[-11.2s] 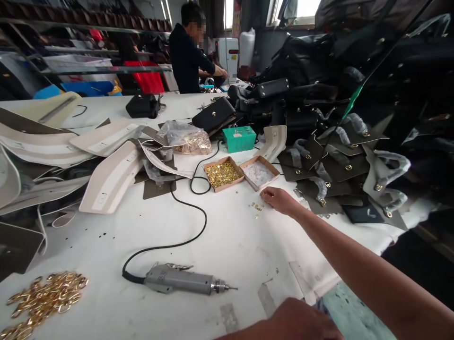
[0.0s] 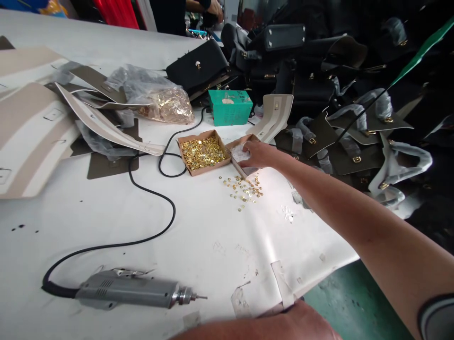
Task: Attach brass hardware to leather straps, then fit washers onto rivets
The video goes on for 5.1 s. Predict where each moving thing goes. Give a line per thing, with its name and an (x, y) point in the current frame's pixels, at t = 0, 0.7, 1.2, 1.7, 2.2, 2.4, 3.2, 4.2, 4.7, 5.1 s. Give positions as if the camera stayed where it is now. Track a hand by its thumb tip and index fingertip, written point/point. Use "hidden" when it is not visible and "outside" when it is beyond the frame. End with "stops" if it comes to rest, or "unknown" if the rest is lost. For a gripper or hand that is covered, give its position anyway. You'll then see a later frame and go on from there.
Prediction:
handful of clear plastic washers: (241, 155) (245, 161) (244, 159) (256, 165) (256, 260) (260, 258) (273, 250) (283, 249) stops
right hand: (238, 165)/(244, 152) (239, 172)/(239, 159) (239, 153)/(235, 156) (253, 157)/(249, 166) (262, 256)/(254, 262) unknown

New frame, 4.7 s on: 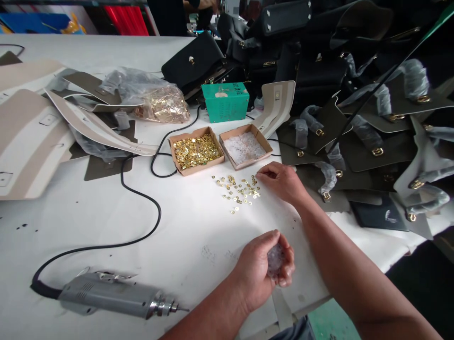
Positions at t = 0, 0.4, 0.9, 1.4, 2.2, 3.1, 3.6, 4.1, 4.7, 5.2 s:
handful of clear plastic washers: (275, 259) (277, 259) (276, 258) (277, 259) (277, 259) (277, 260) (277, 260) (277, 261) (257, 238) (255, 236)
left hand: (279, 232)/(284, 247) (279, 232)/(286, 248) (280, 233)/(285, 248) (280, 234)/(286, 249) (281, 234)/(286, 250) (281, 234)/(287, 251) (281, 234)/(287, 251) (280, 234)/(287, 252) (254, 214)/(265, 221) (253, 211)/(265, 208)
right hand: (260, 176)/(259, 178) (257, 180)/(258, 184) (263, 179)/(263, 182) (253, 184)/(254, 188) (256, 184)/(257, 188) (258, 191)/(257, 194) (259, 188)/(258, 192) (255, 188)/(253, 190) (266, 195)/(266, 193) (263, 223)/(258, 227)

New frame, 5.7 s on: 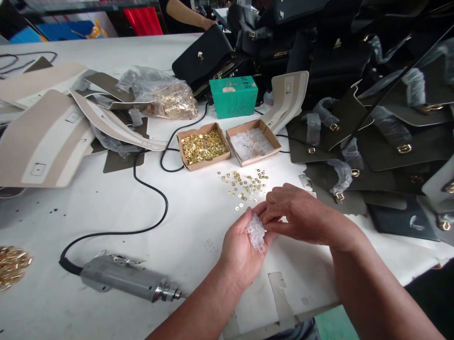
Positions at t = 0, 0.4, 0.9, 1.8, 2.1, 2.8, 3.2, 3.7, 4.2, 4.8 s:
left hand: (255, 207)/(269, 201) (256, 208)/(269, 207) (256, 211)/(270, 210) (254, 209)/(268, 206) (254, 211)/(268, 206) (252, 210)/(266, 206) (251, 210)/(261, 212) (249, 209)/(260, 209) (251, 213)/(260, 214) (252, 212)/(263, 213)
right hand: (266, 223)/(268, 229) (274, 183)/(273, 187) (270, 176)/(269, 179) (272, 215)/(270, 212) (273, 231)/(270, 230) (270, 176)/(273, 180) (264, 172)/(267, 177) (269, 171)/(271, 174) (264, 243)/(261, 246) (260, 169)/(262, 174)

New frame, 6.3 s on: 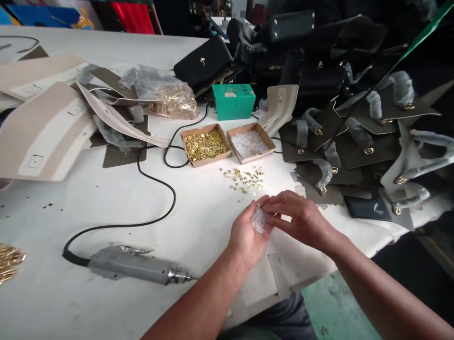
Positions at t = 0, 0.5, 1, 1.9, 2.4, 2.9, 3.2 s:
right hand: (272, 217)/(265, 214) (271, 187)/(270, 191) (267, 172)/(266, 174) (262, 171)/(264, 175) (261, 170)/(265, 175) (259, 170)/(265, 173) (264, 167)/(267, 169)

